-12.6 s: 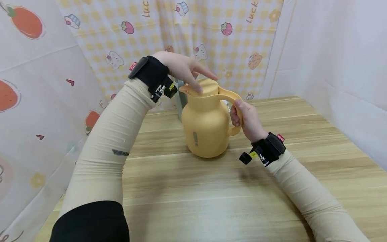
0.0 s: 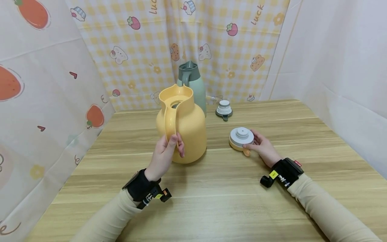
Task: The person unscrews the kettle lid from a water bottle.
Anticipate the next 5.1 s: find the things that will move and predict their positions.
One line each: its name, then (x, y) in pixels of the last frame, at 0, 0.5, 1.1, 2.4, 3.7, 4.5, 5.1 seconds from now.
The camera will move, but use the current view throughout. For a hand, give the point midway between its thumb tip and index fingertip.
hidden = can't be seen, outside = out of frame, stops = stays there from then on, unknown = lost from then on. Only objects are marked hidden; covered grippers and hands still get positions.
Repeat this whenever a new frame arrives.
yellow thermos kettle: (182, 129) (181, 129) (165, 129) (105, 133) (96, 135) (108, 121) (118, 108)
left hand: (176, 140) (174, 141) (148, 142) (72, 147) (65, 154) (81, 132) (95, 112)

